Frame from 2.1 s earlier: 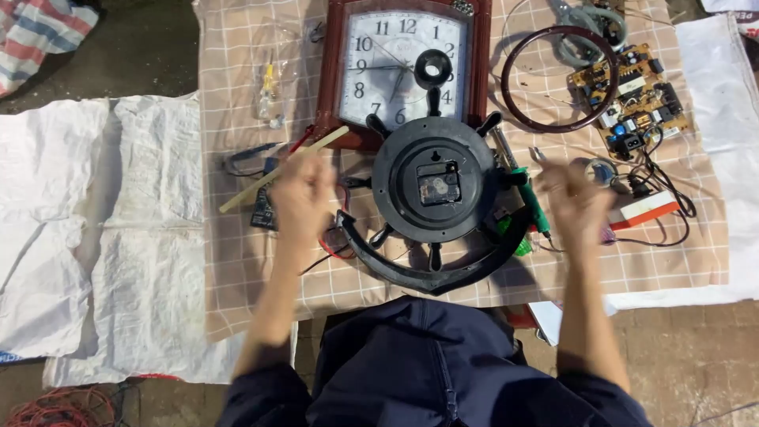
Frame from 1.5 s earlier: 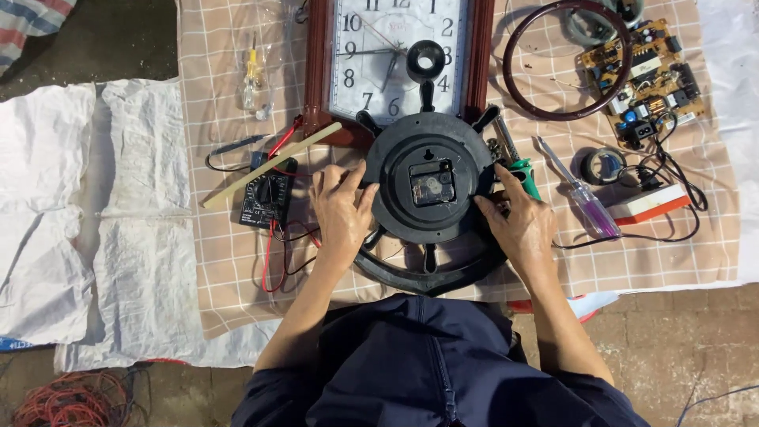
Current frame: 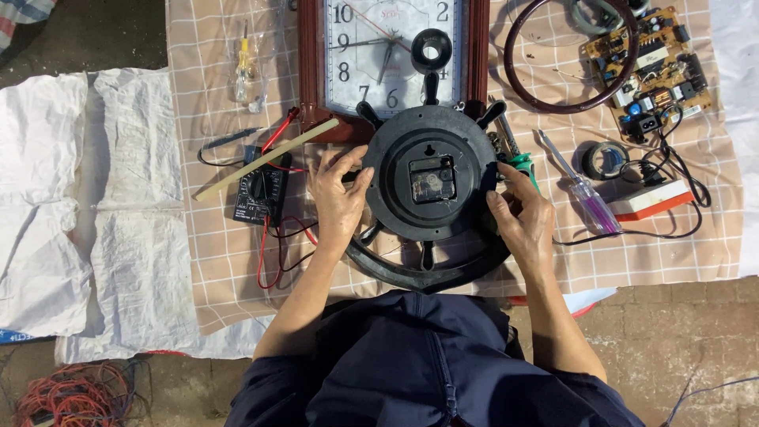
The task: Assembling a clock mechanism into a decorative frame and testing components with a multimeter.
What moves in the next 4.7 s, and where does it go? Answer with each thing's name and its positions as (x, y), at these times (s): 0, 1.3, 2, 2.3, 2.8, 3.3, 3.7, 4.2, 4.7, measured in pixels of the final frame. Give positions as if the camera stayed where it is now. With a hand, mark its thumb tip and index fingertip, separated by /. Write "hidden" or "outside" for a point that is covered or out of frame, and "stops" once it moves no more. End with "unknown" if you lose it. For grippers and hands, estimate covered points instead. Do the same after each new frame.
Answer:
left hand: (375, 168)/(371, 149) (434, 164)/(425, 124) (378, 138)/(371, 135) (376, 137)/(372, 135) (371, 162)/(366, 150) (368, 154)/(368, 143) (366, 152)/(366, 144) stops
right hand: (492, 194)/(500, 167) (530, 195)/(535, 178) (520, 183)/(511, 168) (520, 179)/(506, 169) (511, 178)/(502, 159) (510, 180)/(502, 161) (510, 182)/(503, 163) (514, 180)/(504, 160) (513, 184)/(501, 168)

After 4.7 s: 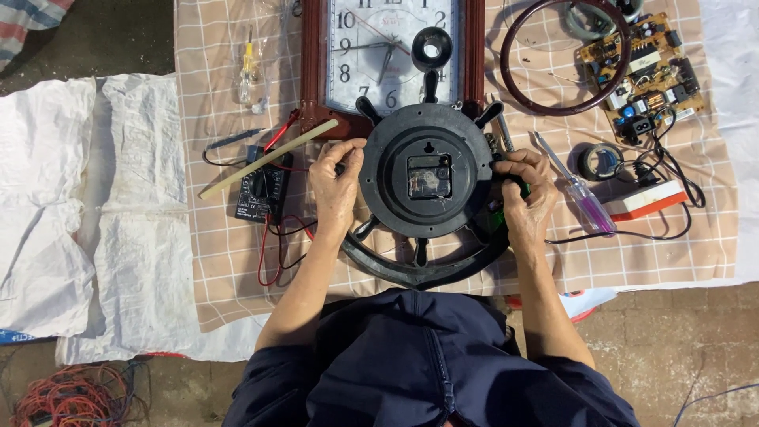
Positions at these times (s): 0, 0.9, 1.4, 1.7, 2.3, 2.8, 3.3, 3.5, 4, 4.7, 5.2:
black ship-wheel and anchor clock: (427, 176) (424, 177) (423, 177) (423, 177) (424, 178) (421, 177) (421, 177) (421, 177) (421, 176) (416, 181) (414, 184)
left hand: (361, 149)/(364, 141) (430, 216)/(435, 147) (431, 222)/(448, 150) (425, 225)/(450, 154) (402, 114)/(399, 111) (405, 104)/(402, 107) (404, 102)/(406, 108) (404, 101)/(406, 109) (409, 101)/(411, 110) (401, 110)/(401, 113) (404, 109)/(401, 112)
right hand: (508, 182)/(496, 166) (528, 180)/(527, 161) (510, 188)/(516, 161) (503, 184)/(510, 161) (507, 186)/(510, 165) (506, 183)/(499, 170) (509, 189)/(503, 165) (507, 187)/(503, 165) (505, 187)/(500, 166) (510, 192)/(496, 167) (407, 232)/(435, 154)

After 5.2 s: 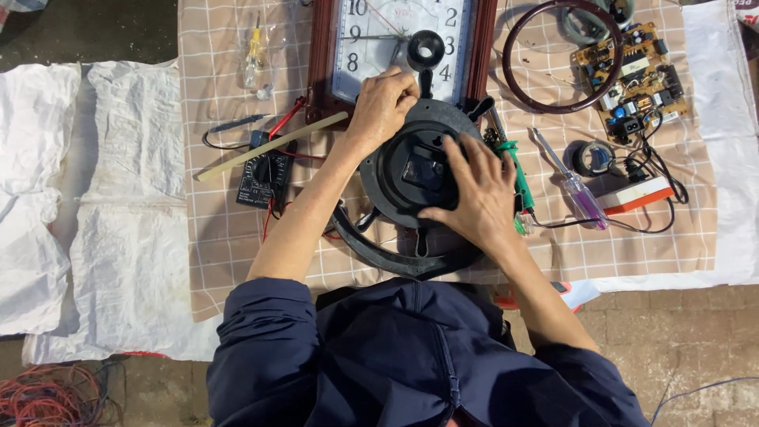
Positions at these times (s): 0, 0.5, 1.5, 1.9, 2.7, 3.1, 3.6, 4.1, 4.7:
left hand: (414, 97)/(412, 99) (413, 99)/(411, 102) (413, 101)/(413, 99) (411, 99)/(413, 100) (444, 180)/(442, 138) (438, 187)/(441, 146) (440, 185)/(442, 145) (383, 80)/(382, 59) (335, 22)/(326, 31)
right hand: (416, 215)/(448, 138) (420, 216)/(422, 138) (426, 216)/(428, 138) (430, 213)/(429, 136) (526, 166)/(538, 145) (506, 173)/(502, 156) (499, 180)/(499, 156) (496, 175)/(490, 149) (506, 179)/(495, 159)

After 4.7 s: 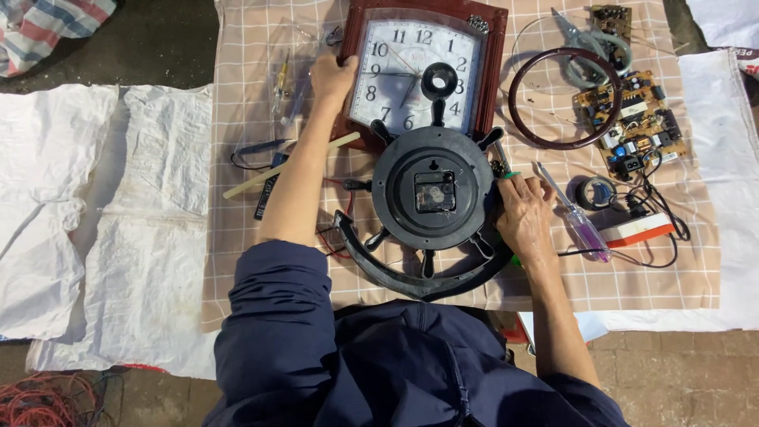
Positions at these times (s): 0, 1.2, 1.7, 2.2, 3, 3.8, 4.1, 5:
red-brown framed wall clock: (419, 75) (394, 11) (418, 8) (445, 5) outside (553, 18) (589, 46) (601, 45)
left hand: (357, 61)/(348, 68) outside unknown
right hand: (511, 207)/(500, 188) (497, 201)/(499, 187) (500, 205)/(491, 189) (558, 158)/(550, 159) (531, 91)/(546, 98) (679, 186)/(672, 189) (704, 236)/(697, 235) (636, 215)/(633, 216)

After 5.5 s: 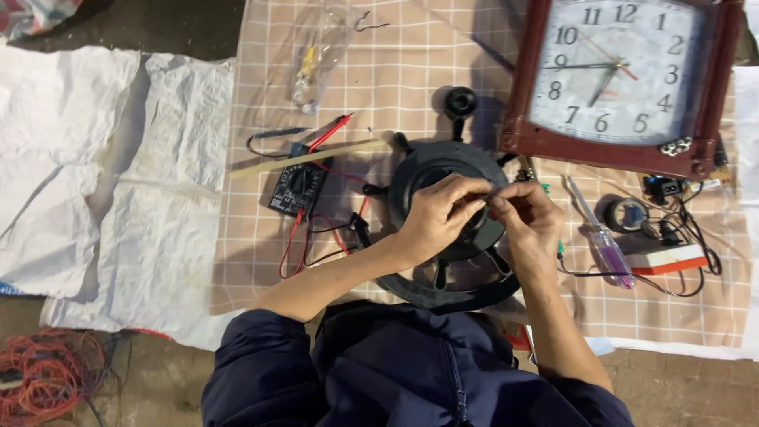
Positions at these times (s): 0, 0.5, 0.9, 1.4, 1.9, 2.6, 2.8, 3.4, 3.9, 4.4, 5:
left hand: (484, 196)/(494, 185) (443, 199)/(442, 194) (304, 92)/(303, 90) (362, 127)/(374, 120) (351, 125)/(369, 120) (352, 126)/(350, 131) (392, 176)/(385, 167) (397, 181)/(390, 177) (399, 184)/(392, 178) (397, 183)/(387, 179) (438, 152)/(435, 136)
right hand: (490, 198)/(499, 194) (446, 191)/(444, 195) (530, 207)/(528, 199) (612, 246)/(611, 242) (602, 241)/(600, 238) (606, 243)/(602, 238) (605, 247)/(602, 242) (516, 203)/(512, 188) (505, 208)/(514, 191) stops

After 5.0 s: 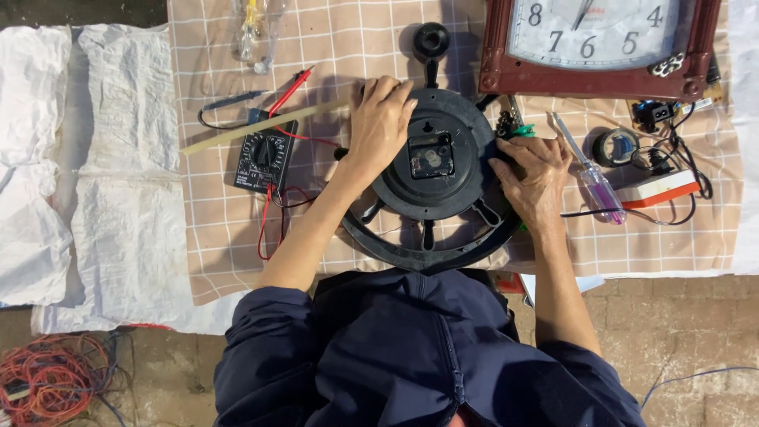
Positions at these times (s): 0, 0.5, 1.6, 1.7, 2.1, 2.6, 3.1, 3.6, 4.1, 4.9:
left hand: (413, 104)/(409, 85) (415, 101)/(411, 90) (414, 104)/(411, 89) (415, 102)/(412, 89) (414, 106)/(412, 93) (414, 105)/(411, 92) (414, 106)/(408, 91) (425, 170)/(414, 98) (394, 218)/(390, 127) (398, 215)/(390, 130)
right hand: (490, 159)/(497, 141) (492, 153)/(495, 136) (509, 161)/(509, 140) (502, 166)/(501, 143) (500, 161)/(497, 144) (444, 212)/(445, 196) (442, 211)/(441, 180) (445, 213)/(442, 183) (492, 181)/(508, 145) (483, 190)/(496, 143)

